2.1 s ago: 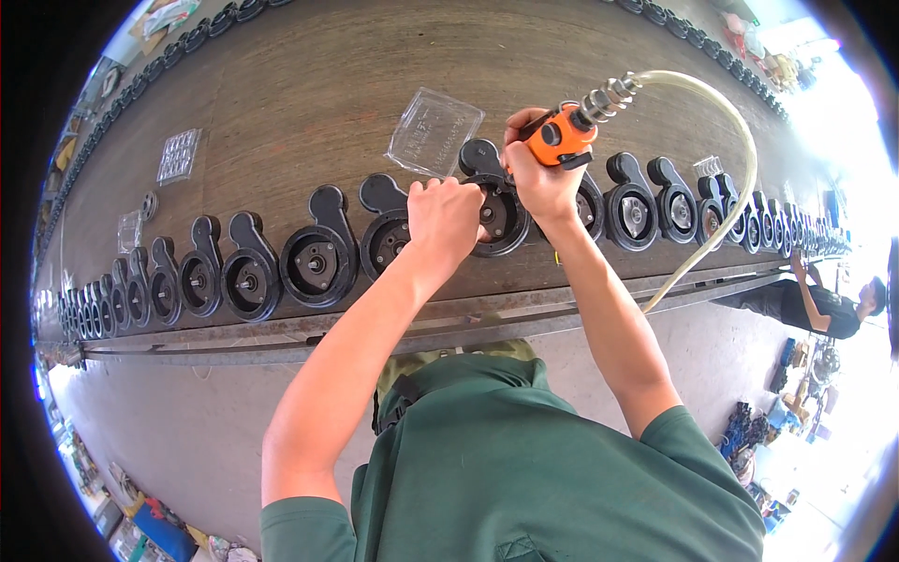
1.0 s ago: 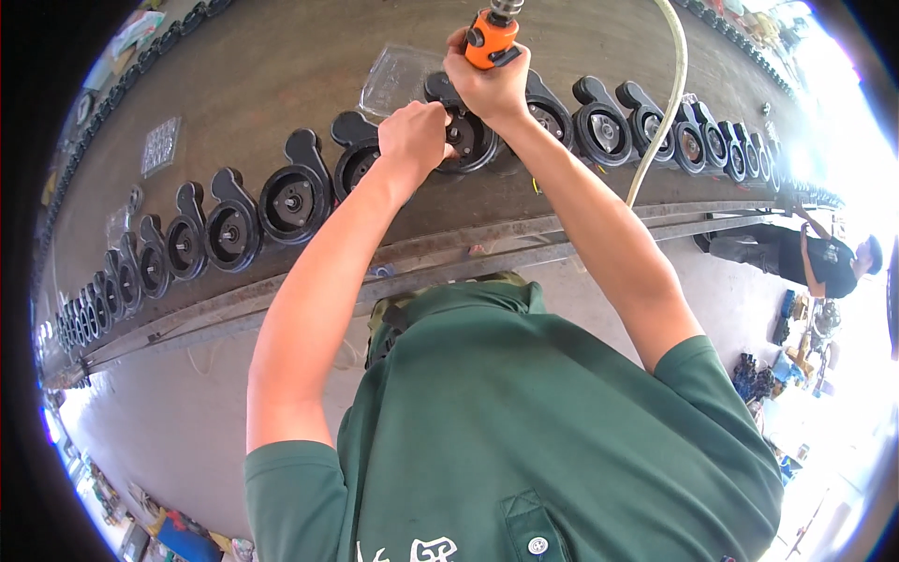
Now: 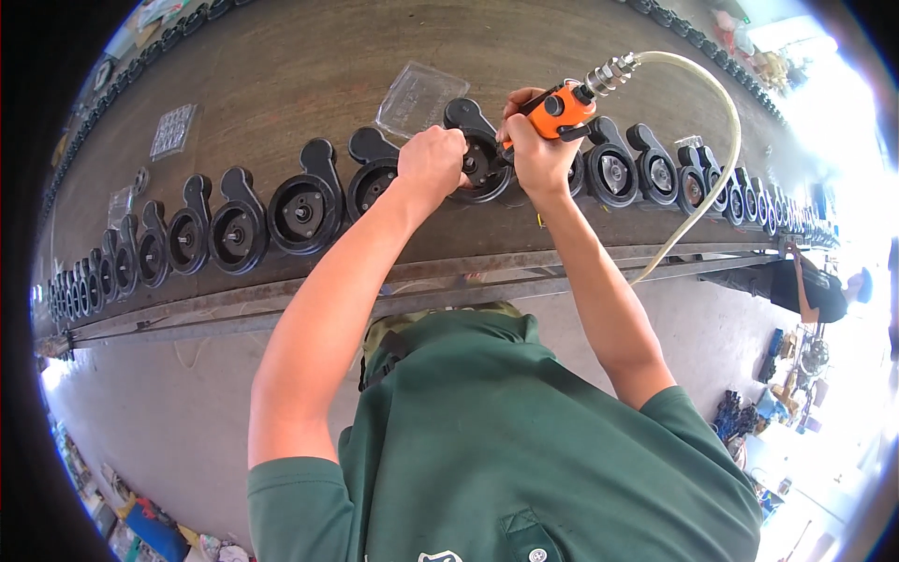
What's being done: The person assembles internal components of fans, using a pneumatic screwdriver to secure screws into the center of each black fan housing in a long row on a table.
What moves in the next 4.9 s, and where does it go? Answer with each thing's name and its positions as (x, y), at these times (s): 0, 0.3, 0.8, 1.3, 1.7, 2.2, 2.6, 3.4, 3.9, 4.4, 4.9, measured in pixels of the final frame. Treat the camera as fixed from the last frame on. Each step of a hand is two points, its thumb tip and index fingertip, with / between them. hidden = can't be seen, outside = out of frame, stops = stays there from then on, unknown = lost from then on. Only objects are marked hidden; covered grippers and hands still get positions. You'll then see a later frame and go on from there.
orange pneumatic screwdriver with air hose: (559, 111) (554, 114) (557, 123) (530, 124) (535, 134) (524, 103) (516, 94) (502, 99) (488, 110) (484, 112) (555, 124)
left hand: (464, 180)/(456, 153) (466, 175)/(457, 153) (467, 177)/(459, 150) (467, 176)/(457, 151) (469, 202)/(450, 134) (473, 207)/(435, 135) (474, 205)/(437, 133) (473, 206)/(435, 135) (470, 205)/(438, 156) (469, 204)/(438, 157) (471, 204)/(437, 135)
right hand: (511, 116)/(513, 101) (509, 120)/(508, 103) (509, 124)/(512, 114) (486, 135)/(488, 119) (487, 142)/(492, 130) (474, 107)/(475, 94) (468, 103)/(470, 89) (454, 111)/(453, 102) (443, 122)/(444, 112) (441, 122)/(442, 112) (505, 123)/(506, 100)

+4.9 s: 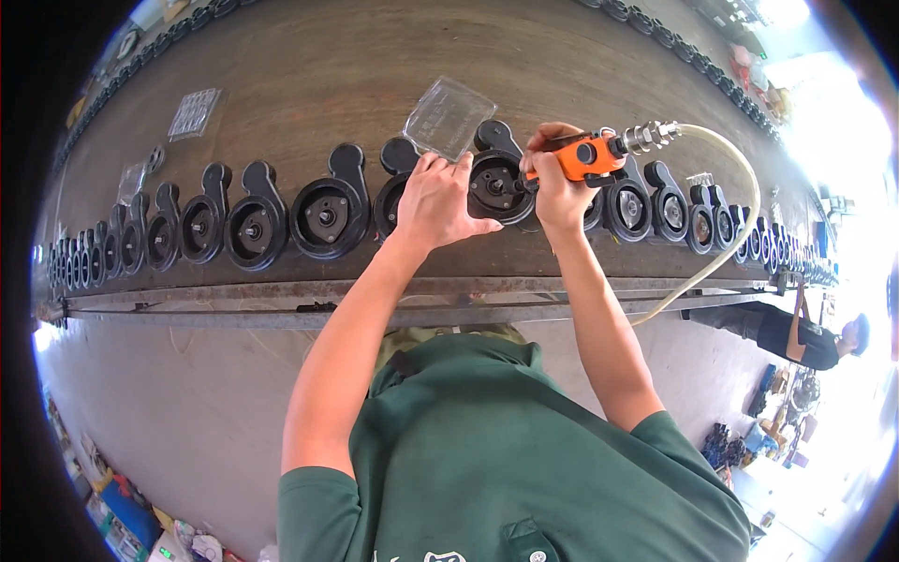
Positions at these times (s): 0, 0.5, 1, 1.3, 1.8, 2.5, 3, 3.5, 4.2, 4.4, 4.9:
orange pneumatic screwdriver with air hose: (584, 159) (596, 170) (571, 178) (598, 168) (584, 140) (589, 140) (562, 124) (550, 174) (650, 288) (640, 278) (629, 278)
black snail-shaped fan housing: (499, 187) (499, 186) (497, 188) (497, 186) (497, 186) (499, 185) (497, 189) (483, 205) (466, 156) (477, 160) (498, 172)
left hand: (492, 227)/(465, 154) (491, 228)/(464, 153) (489, 226)/(463, 155) (490, 227)/(462, 155) (490, 226)/(464, 155) (491, 223)/(463, 154) (491, 226)/(464, 152) (477, 235)/(482, 151) (489, 183)/(448, 132) (482, 198)/(472, 121) (512, 213)/(513, 165)
right hand: (537, 152)/(541, 130) (553, 164)/(557, 144) (524, 177)/(527, 162) (543, 152)/(548, 133) (542, 132)/(546, 117) (543, 130)/(550, 115) (522, 123)/(523, 118) (527, 160)/(534, 150) (633, 274)/(639, 266) (627, 266)/(633, 259) (618, 264)/(625, 257)

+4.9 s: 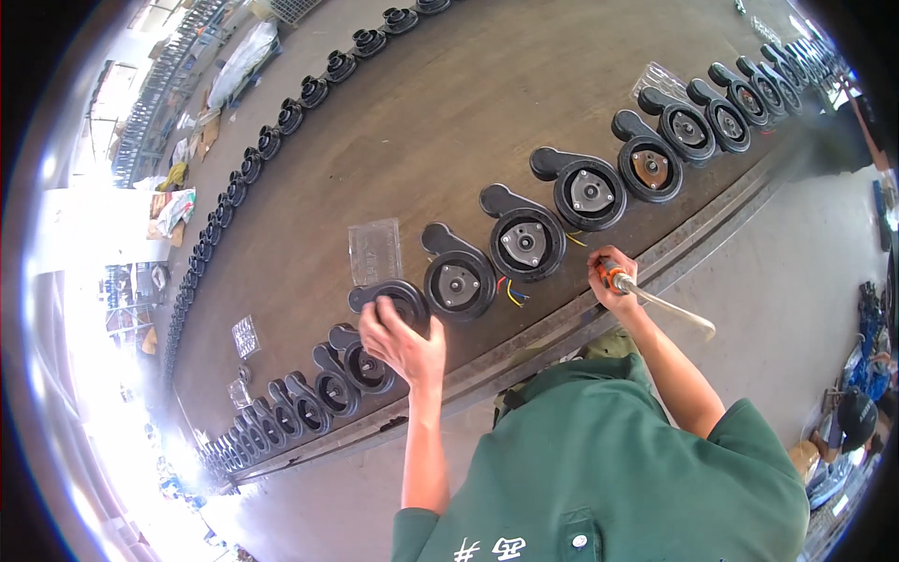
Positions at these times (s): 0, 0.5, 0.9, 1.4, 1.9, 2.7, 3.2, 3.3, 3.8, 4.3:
orange pneumatic screwdriver with air hose: (612, 275) (585, 273) (611, 254) (611, 262) (563, 262) (499, 253) (486, 227) (484, 228) (457, 245) (445, 249)
black snail-shaped fan housing: (459, 285) (468, 294) (473, 313) (476, 316) (476, 312) (478, 311) stops
left hand: (436, 319)/(395, 299) (492, 327)/(483, 313) (488, 324)/(474, 307) (453, 323)/(462, 298) (488, 323)/(460, 293) (488, 323)/(470, 310) (490, 321)/(470, 303) stops
right hand: (592, 269)/(594, 258) (571, 274)/(575, 256) (587, 257)/(587, 242) (586, 269)/(585, 255) (516, 282)/(508, 259) (466, 282)/(456, 268) (455, 259)/(443, 245) (455, 259)/(444, 245) (437, 278)/(432, 269) (431, 283)/(427, 276)

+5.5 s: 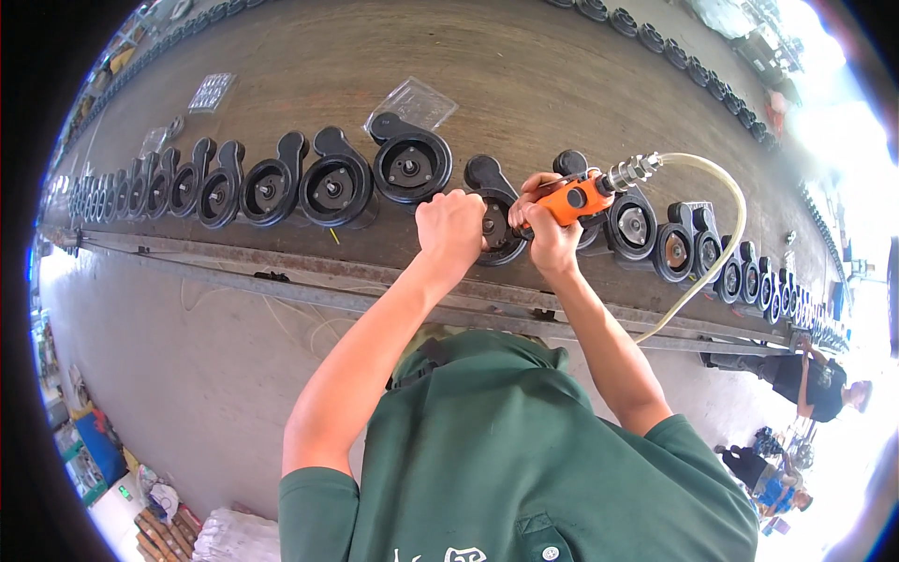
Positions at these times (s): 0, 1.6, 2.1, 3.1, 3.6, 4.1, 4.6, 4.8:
orange pneumatic screwdriver with air hose: (573, 201) (583, 170) (564, 180) (540, 178) (518, 195) (563, 200) (579, 222) (565, 239)
right hand: (526, 205)/(526, 186) (536, 170)/(536, 150) (516, 181)/(520, 165) (488, 188)/(488, 167) (470, 204)/(470, 188) (506, 205)/(504, 172) (529, 220)/(531, 199) (513, 236)/(517, 214)

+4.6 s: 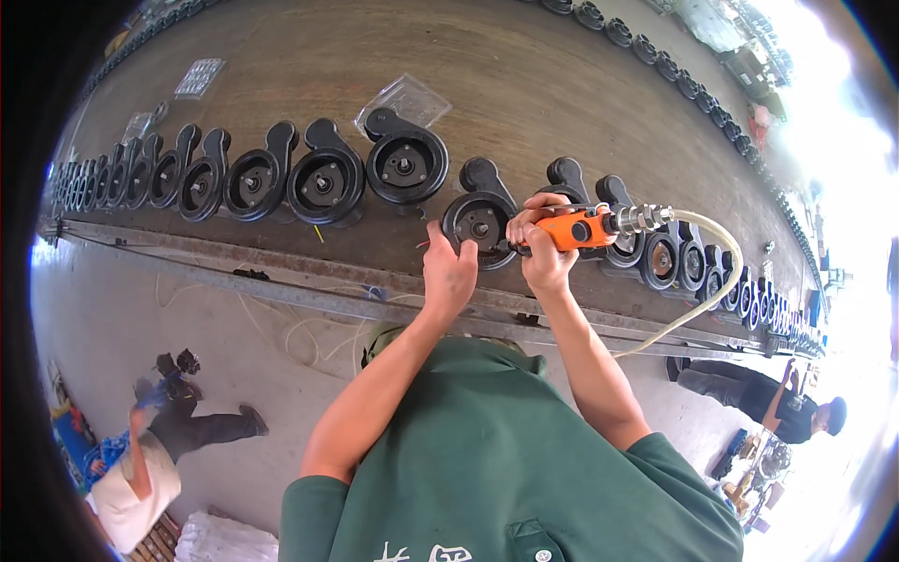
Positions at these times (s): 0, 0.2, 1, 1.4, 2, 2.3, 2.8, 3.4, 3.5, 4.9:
orange pneumatic screwdriver with air hose: (576, 230) (561, 247) (655, 308) (660, 275) (653, 214) (648, 210) (637, 200) (621, 175) (619, 174) (637, 226)
black snail-shaped fan housing: (480, 229) (481, 232) (458, 231) stops
black snail-shaped fan housing: (567, 209) (567, 209) (605, 224) (611, 222) (594, 219) (592, 217) (588, 217) stops
left hand: (467, 242)/(451, 225) (467, 244)/(450, 228) (538, 216)/(558, 200) (537, 235)/(547, 196) (536, 239)/(529, 216) (538, 238)/(533, 213) stops
right hand: (526, 227)/(530, 205) (509, 241)/(515, 220) (621, 282)/(630, 264) (632, 249)/(638, 234) (619, 194)/(626, 180) (616, 191)/(622, 176) (602, 186)/(611, 174) (588, 171)/(591, 165) (589, 171)/(592, 162) (596, 214)/(606, 202)

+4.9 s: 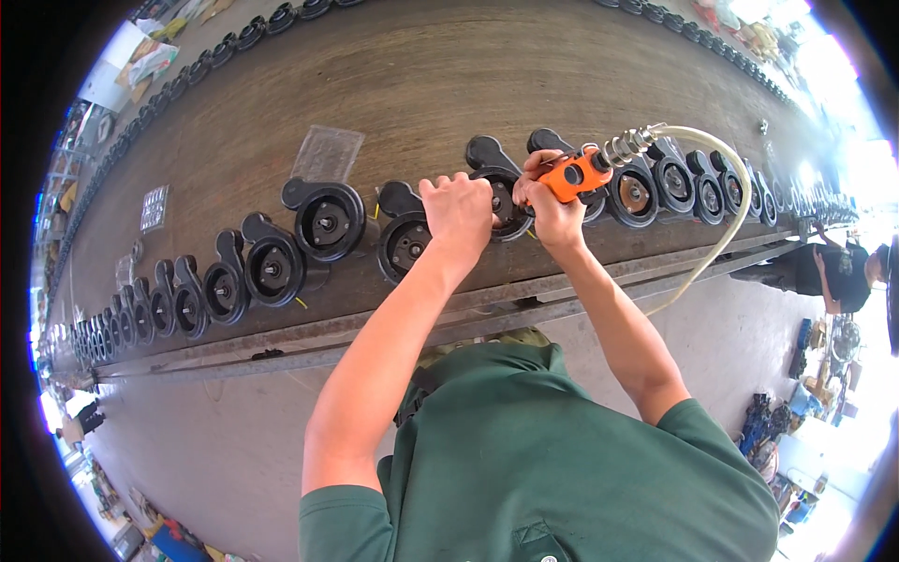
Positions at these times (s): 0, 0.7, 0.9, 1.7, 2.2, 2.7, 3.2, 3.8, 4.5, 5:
orange pneumatic screwdriver with air hose: (575, 176) (560, 181) (562, 166) (541, 156) (540, 159) (516, 158) (511, 158) (560, 130) (553, 139) (584, 170)
left hand: (489, 221)/(473, 200) (497, 224)/(481, 189) (495, 241)/(455, 185) (492, 243)/(450, 205) (494, 242)/(451, 194) (494, 243)/(455, 187) (495, 242)/(454, 188) (491, 240)/(472, 197) (489, 243)/(474, 211) (491, 240)/(474, 208)
right hand: (523, 183)/(528, 166) (514, 189)/(518, 172) (511, 174)/(513, 153) (492, 166)/(494, 148) (487, 169)/(492, 151) (470, 173)/(474, 159) (467, 178)/(471, 166) (513, 138)/(515, 121) (511, 148)/(514, 135) (533, 172)/(532, 151)

